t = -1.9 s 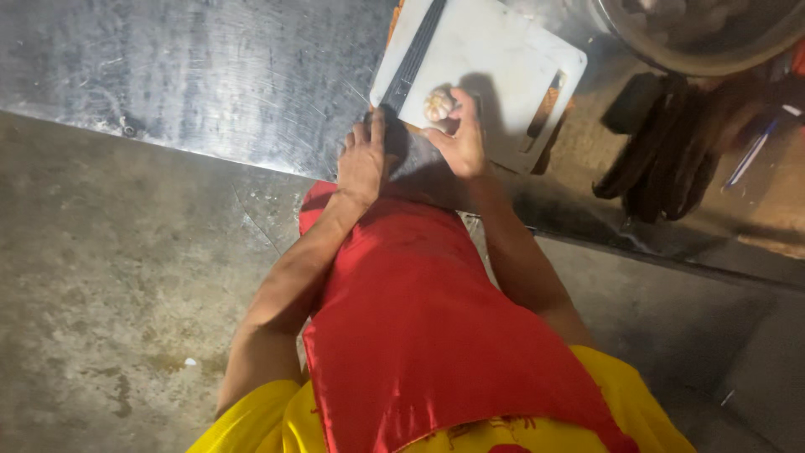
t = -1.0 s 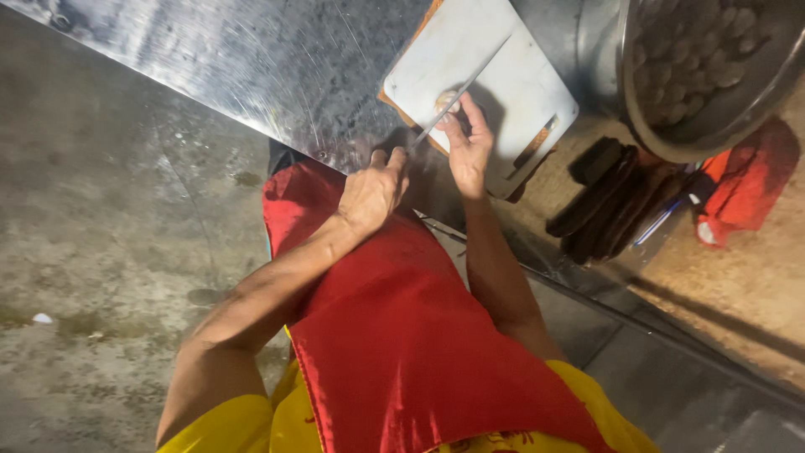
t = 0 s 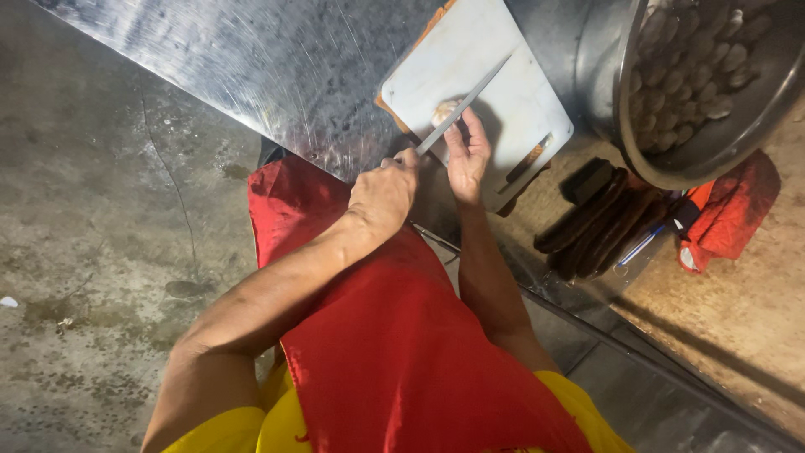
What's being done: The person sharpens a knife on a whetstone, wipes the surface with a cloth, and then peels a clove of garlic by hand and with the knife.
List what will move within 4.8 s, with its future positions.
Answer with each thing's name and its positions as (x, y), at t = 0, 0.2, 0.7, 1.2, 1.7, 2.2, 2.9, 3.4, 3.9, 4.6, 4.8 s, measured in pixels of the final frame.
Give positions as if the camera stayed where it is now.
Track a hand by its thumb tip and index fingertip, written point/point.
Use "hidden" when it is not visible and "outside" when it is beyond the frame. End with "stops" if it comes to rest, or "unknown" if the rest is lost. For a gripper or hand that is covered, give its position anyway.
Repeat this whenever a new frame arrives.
long kitchen knife: (450, 120) (450, 116) (450, 112) (462, 93) (441, 112) (438, 103) (464, 123) (440, 135) (422, 148) (469, 149) (470, 157)
garlic bulb: (447, 113) (445, 112) (443, 113) (441, 115) (447, 113) (448, 112) (461, 131) (439, 146) (430, 150) (439, 130) (433, 131)
garlic root-end slice: hidden hidden hidden hidden hidden (432, 106) (432, 106) (428, 123) (424, 146) (384, 79) (384, 79)
left hand: (402, 173)/(399, 161) (402, 169)/(402, 156) (403, 161)/(402, 151) (416, 139)/(413, 135) (388, 159)/(388, 151) (389, 146)/(388, 132) (428, 170)/(423, 124) (416, 164)/(428, 135) (416, 148)/(423, 151) (425, 176)/(432, 121) (427, 190)/(438, 132)
right hand: (449, 124)/(455, 102) (448, 123)/(454, 102) (445, 125)/(451, 102) (445, 128)/(451, 105) (448, 122)/(456, 99) (442, 127)/(456, 98) (454, 138)/(463, 112) (434, 154)/(440, 127) (437, 142)/(442, 117) stops

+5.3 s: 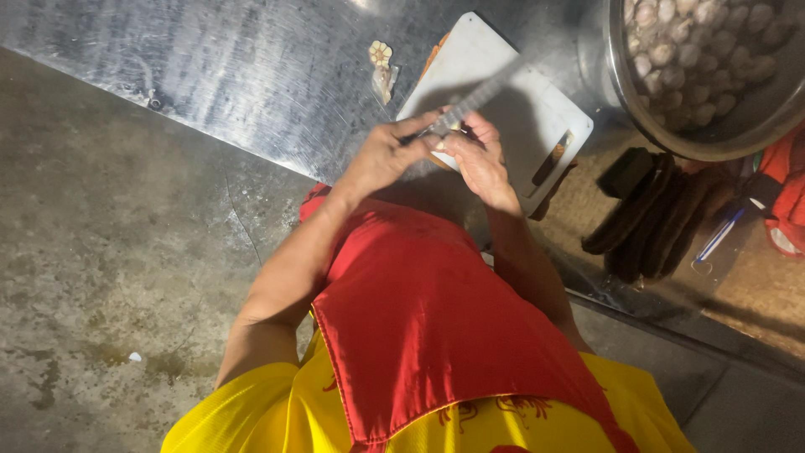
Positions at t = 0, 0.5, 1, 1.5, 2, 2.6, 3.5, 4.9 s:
long kitchen knife: (458, 112) (426, 121) (460, 112) (467, 107) (463, 105) (422, 114) (461, 100) (409, 94)
left hand: (431, 139)/(438, 115) (418, 115)/(433, 114) (438, 139)/(435, 105) (441, 144)/(438, 105) (437, 142)/(433, 103) (418, 118)/(431, 112) (434, 138)/(431, 104) (409, 107)/(416, 92)
right hand: (446, 138)/(443, 111) (446, 123)/(443, 106) (456, 128)/(461, 96) (454, 131)/(456, 97) (451, 126)/(453, 95) (444, 127)/(448, 99) (450, 123)/(452, 91) (449, 116)/(447, 96)

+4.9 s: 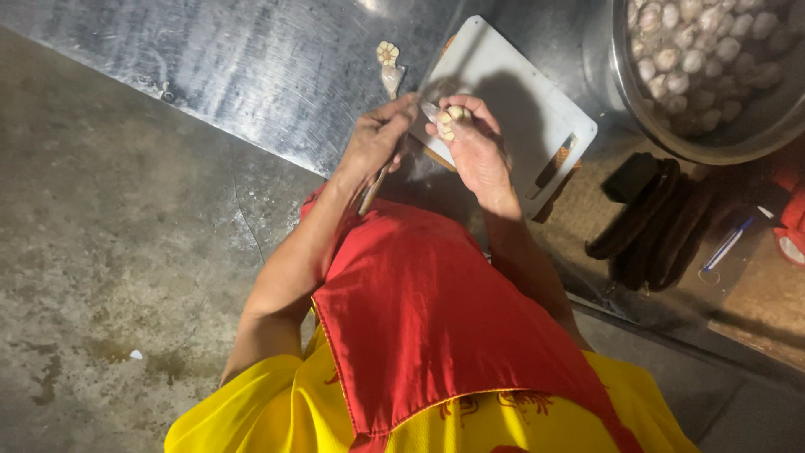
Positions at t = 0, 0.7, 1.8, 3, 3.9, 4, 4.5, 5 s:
long kitchen knife: (416, 101) (441, 115) (412, 95) (433, 112) (418, 98) (419, 97) (430, 99) (433, 94)
garlic bulb: (450, 121) (459, 124) (450, 128) (447, 128) (466, 125) (467, 125) (457, 129) (483, 137)
left hand: (416, 114)/(423, 100) (434, 128)/(438, 109) (409, 112)/(411, 87) (421, 120)/(439, 112) (410, 120)/(416, 102) (413, 120)/(419, 105) (440, 121)/(437, 121) (433, 128)/(434, 121)
right hand: (456, 123)/(453, 103) (453, 130)/(461, 109) (460, 116)/(457, 107) (442, 122)/(444, 110) (462, 132)/(466, 105) (465, 133)/(468, 105) (455, 139)/(456, 111) (485, 140)/(489, 119)

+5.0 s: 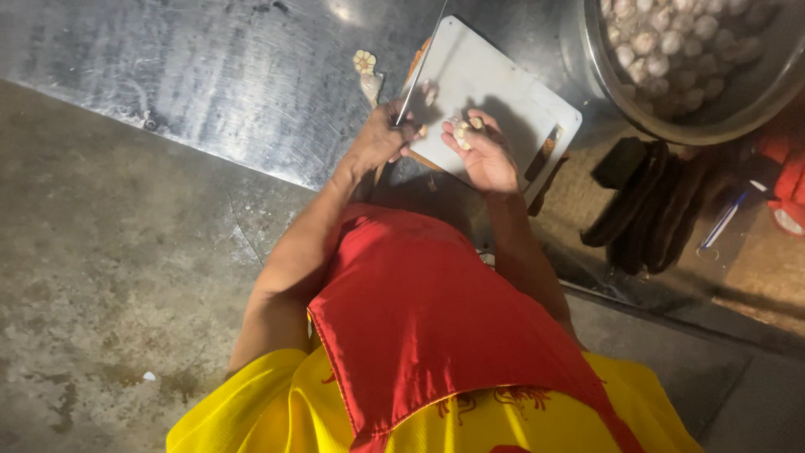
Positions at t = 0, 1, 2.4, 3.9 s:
long kitchen knife: (410, 93) (417, 92) (448, 107) (447, 111)
garlic bulb: (465, 131) (448, 130) (447, 112) (450, 120)
left hand: (414, 127)/(414, 120) (413, 122)/(414, 109) (434, 144)/(428, 103) (431, 145)/(426, 111)
right hand: (467, 134)/(470, 113) (432, 134)/(434, 126) (441, 124)/(445, 95) (441, 127)/(441, 106)

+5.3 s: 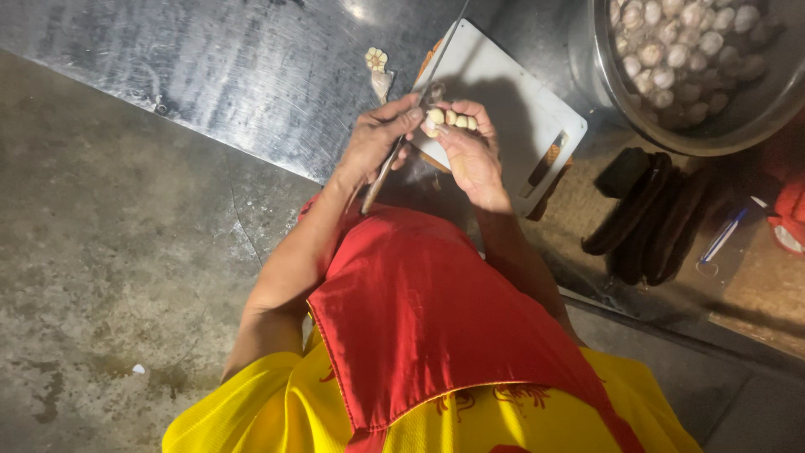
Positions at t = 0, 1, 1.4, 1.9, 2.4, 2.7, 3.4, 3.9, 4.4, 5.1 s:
long kitchen knife: (420, 103) (458, 121) (450, 118) (424, 116) (432, 113) (449, 124) (451, 120) (436, 123) (400, 108) (407, 109)
garlic bulb: (449, 121) (457, 120) (454, 120) (449, 113) (456, 114) (456, 117) (463, 116) (460, 115) (482, 128) (484, 125)
left hand: (418, 117)/(421, 100) (436, 158)/(430, 119) (430, 150)/(431, 121) (415, 129)/(426, 115) (422, 138)/(427, 110) (433, 156)/(436, 116) (431, 154)/(436, 122) (424, 140)/(430, 118) (401, 114)/(405, 98) (397, 121)/(410, 107)
right hand: (445, 128)/(456, 109) (447, 131)/(452, 105) (447, 128)/(452, 102) (443, 126)/(448, 98) (445, 126)/(454, 99) (445, 130)/(458, 98) (442, 132)/(457, 100) (446, 130)/(458, 99) (472, 134)/(479, 113) (429, 123)/(421, 106)

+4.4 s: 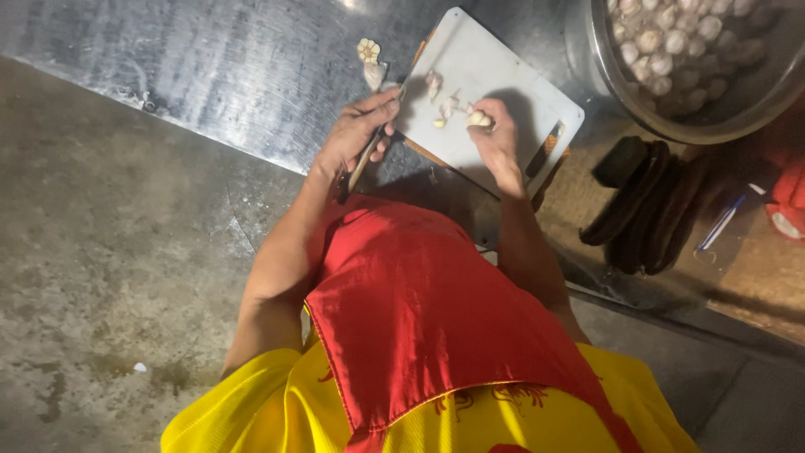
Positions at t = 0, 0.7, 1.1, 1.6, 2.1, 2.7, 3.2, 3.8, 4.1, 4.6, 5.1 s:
long kitchen knife: (395, 101) (403, 101) (388, 76) (387, 81) (410, 144) (397, 105) (473, 117) (434, 103) (441, 102) (458, 122) (460, 126)
garlic bulb: (479, 120) (480, 116) (480, 116) (480, 116) (480, 116) (493, 106) (454, 120) (453, 113) (460, 115) (466, 125) hidden
left hand: (396, 106)/(399, 90) (392, 113)/(405, 99) (382, 101)/(380, 82) (381, 107)/(376, 76) (390, 157)/(399, 143) (395, 129)/(394, 107) (459, 146)/(454, 113) (425, 113)/(443, 114) (427, 115)/(444, 104) (440, 144)/(442, 113) (439, 147)/(447, 120)
right hand: (469, 126)/(476, 105) (425, 115)/(417, 98) (454, 86)/(453, 78) (425, 88)/(428, 80) (488, 105)/(491, 89) (484, 122)/(486, 101) (457, 134)/(460, 108) (454, 123)/(457, 100) (445, 125)/(453, 103) (445, 143)/(441, 119) (448, 143)/(439, 123)

